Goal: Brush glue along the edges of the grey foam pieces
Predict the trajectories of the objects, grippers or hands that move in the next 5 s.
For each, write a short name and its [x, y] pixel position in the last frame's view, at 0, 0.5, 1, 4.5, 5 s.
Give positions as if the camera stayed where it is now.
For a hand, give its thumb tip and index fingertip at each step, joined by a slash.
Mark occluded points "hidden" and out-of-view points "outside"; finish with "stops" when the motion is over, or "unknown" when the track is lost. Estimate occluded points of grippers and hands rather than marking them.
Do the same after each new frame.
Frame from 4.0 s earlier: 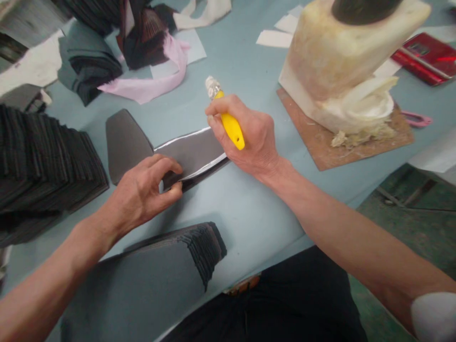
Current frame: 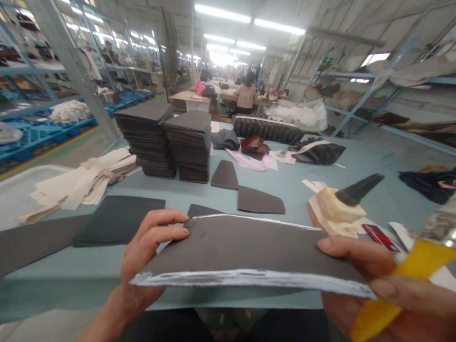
yellow-handled glue brush: hidden [310, 216] [284, 219] hidden hidden
grey foam piece: [253, 252] [228, 201] [221, 216] [226, 229] [226, 229]
left hand: [181, 240]/[185, 235] [193, 208]/[176, 199] [188, 220]/[181, 215] [194, 227]/[194, 227] [195, 227]/[195, 228]

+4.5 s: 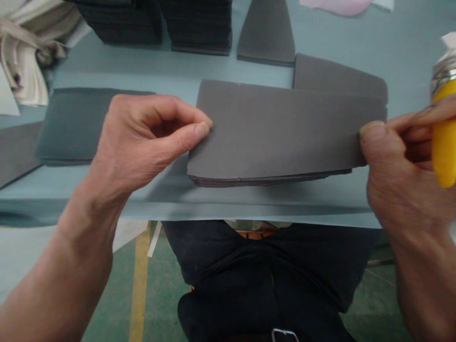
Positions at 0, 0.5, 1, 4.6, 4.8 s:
yellow-handled glue brush: hidden hidden [450, 109] [434, 112] [430, 114]
grey foam piece: [281, 131] [283, 129] [284, 128] [302, 130] [307, 129]
left hand: [209, 130]/[208, 131] [210, 129]/[210, 132] [210, 133]/[215, 133] [210, 143]/[207, 129] [218, 146]/[211, 133]

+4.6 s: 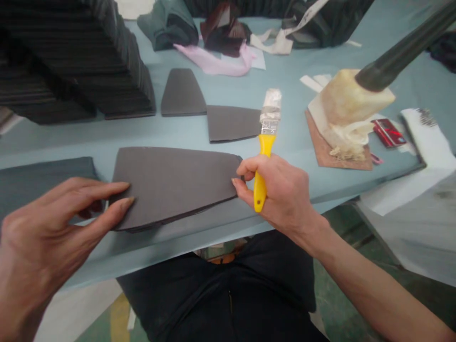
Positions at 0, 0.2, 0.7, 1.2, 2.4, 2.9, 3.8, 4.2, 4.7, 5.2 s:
yellow-handled glue brush: [266, 149] [257, 154] [230, 169] [232, 168] [199, 167] [201, 166] [226, 143] [295, 150] [281, 156] [269, 153]
dark grey fabric piece: [39, 188] [39, 188] [39, 188] [39, 188] [39, 188] [39, 188] [39, 188] [39, 188] [39, 188] [18, 202]
left hand: [125, 203]/[128, 189] [127, 206]/[129, 193] [123, 203]/[129, 183] [122, 200]/[146, 179] [122, 200]/[147, 185] [182, 179]/[183, 157] [122, 185]/[102, 157] [72, 209]/[56, 199] [75, 211]/[58, 199] [33, 199]/[34, 199]
right hand: [241, 176]/[241, 176] [241, 177]/[231, 182] [227, 187]/[222, 194] [229, 183]/[223, 193] [187, 187]/[182, 183] [187, 186]/[180, 181] [189, 186]/[194, 166] [240, 189]/[259, 159] [236, 184]/[249, 174] [219, 187]/[235, 173]

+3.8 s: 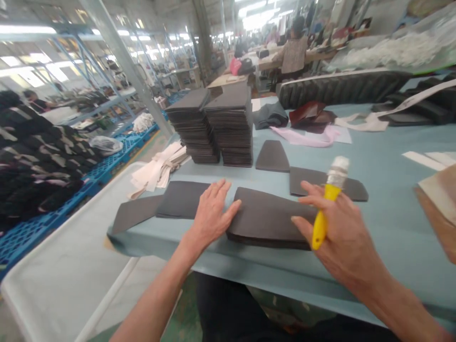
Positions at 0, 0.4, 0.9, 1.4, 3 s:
yellow-handled glue brush: [329, 199] [396, 220] [381, 221] [370, 215] [119, 126]
dark grey fabric piece: [185, 199] [185, 199] [185, 199] [185, 195] [163, 179]
left hand: [235, 203]/[230, 184] [197, 207]/[192, 199] [198, 209]/[193, 199] [190, 195]/[186, 195] [144, 193]/[178, 194]
right hand: [294, 218]/[298, 206] [338, 233]/[354, 218] [331, 229]/[344, 226] [321, 226]/[335, 220] [110, 147]/[108, 138]

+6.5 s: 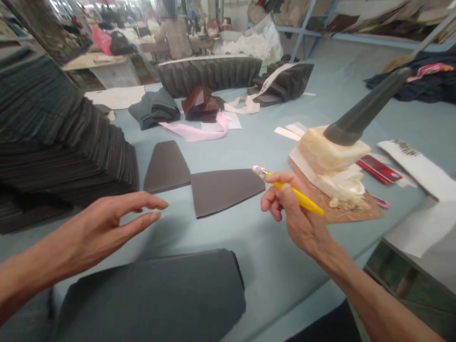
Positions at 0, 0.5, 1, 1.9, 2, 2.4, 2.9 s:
yellow-handled glue brush: [287, 189] [241, 154] [209, 153] [230, 152] [235, 151] [262, 150] [283, 149]
left hand: [169, 213]/[174, 207] [203, 201]/[210, 201] [201, 200]/[210, 202] [196, 202]/[210, 199] [194, 206]/[211, 202] unknown
right hand: [278, 183]/[265, 185] [235, 142]/[237, 161] [198, 148]/[209, 164] [216, 149]/[230, 163] [223, 148]/[236, 163] [249, 148]/[260, 161] [271, 147]/[276, 159]

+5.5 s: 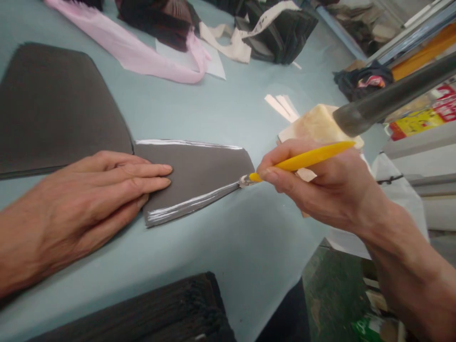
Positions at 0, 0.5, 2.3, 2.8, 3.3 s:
yellow-handled glue brush: [294, 163] [215, 186] [311, 162] [291, 169] [329, 169]
right hand: [258, 172]/[261, 180] [157, 200]/[173, 210] [305, 146]/[294, 169] [273, 153]/[271, 173] [323, 150]/[307, 171]

